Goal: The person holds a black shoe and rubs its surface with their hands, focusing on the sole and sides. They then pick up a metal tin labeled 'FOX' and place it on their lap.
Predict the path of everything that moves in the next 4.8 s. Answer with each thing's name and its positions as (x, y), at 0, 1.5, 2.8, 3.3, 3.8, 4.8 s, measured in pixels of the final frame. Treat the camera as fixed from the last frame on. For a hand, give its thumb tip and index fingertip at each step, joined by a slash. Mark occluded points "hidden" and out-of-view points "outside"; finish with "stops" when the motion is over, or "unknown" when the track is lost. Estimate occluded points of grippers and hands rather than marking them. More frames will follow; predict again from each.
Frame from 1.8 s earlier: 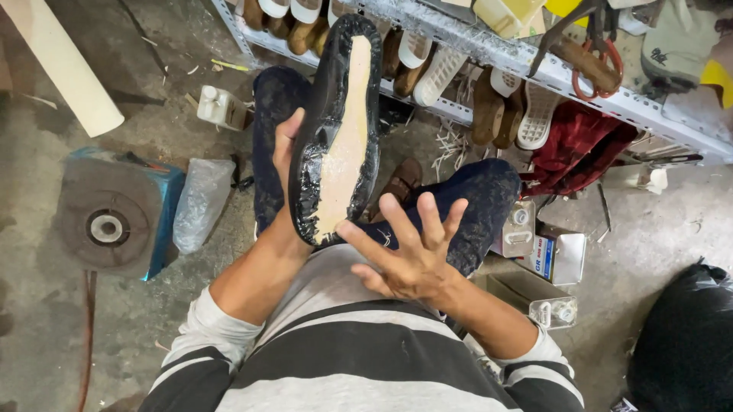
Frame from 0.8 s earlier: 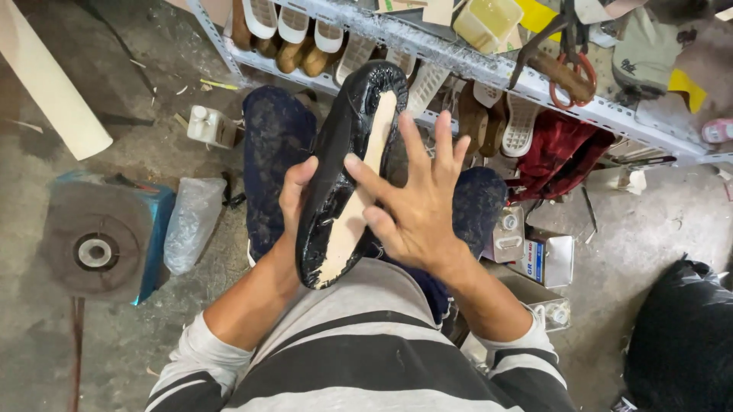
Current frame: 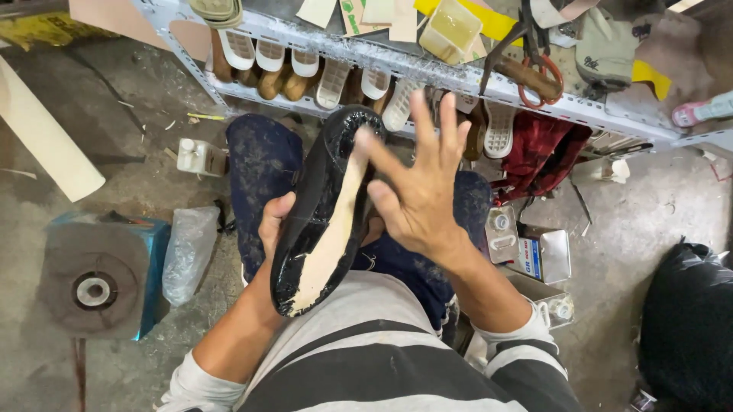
black shoe with beige underside: (328, 212) (316, 94) hidden hidden hidden hidden
left hand: (294, 194)/(340, 188) (287, 183)/(277, 127) unknown
right hand: (374, 183)/(361, 134) (419, 144)/(454, 105) (445, 208)/(477, 188) (463, 217)/(487, 201) (473, 207)/(511, 193) (552, 290)/(590, 288)

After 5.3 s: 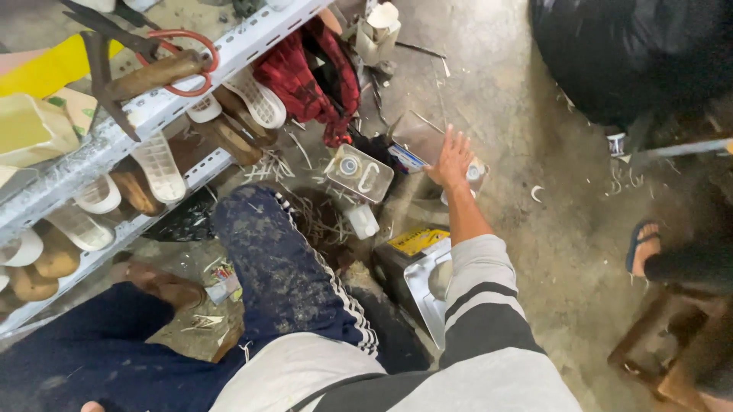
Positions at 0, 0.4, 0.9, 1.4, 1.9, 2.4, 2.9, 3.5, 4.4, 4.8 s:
metal FOX adhesive tin: (415, 142) (418, 138) (520, 191) (583, 229) (215, 364) (211, 372) (211, 352) (218, 326) (221, 332) (203, 353)
crumpled black rag: (374, 149) (374, 149) (432, 156) hidden hidden hidden hidden hidden hidden hidden
right hand: (423, 169)/(451, 126) (421, 155)/(452, 106) (516, 255)/(675, 207) (546, 320)/outside (303, 364)/(320, 266) (181, 290)/(185, 243) (183, 356)/(180, 289) (166, 254)/(155, 211) (215, 280)/(144, 266) (241, 372)/(182, 358)

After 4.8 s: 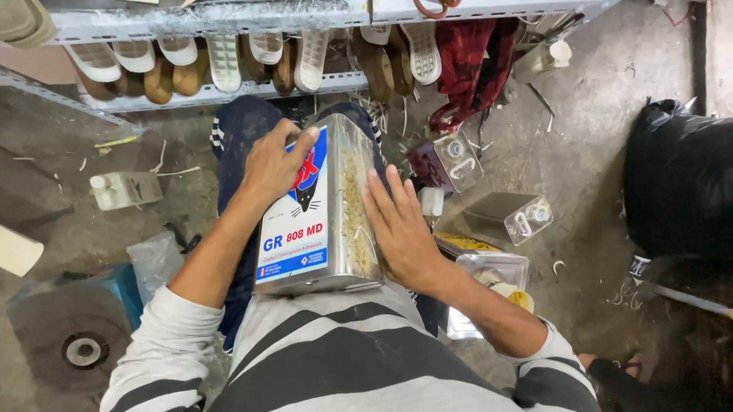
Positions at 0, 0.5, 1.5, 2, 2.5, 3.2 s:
right hand: (374, 232)/(361, 189) (383, 144)/(366, 120) (374, 225)/(365, 214) (381, 209)/(359, 179) (374, 160)/(365, 129) (373, 292)/(357, 212)

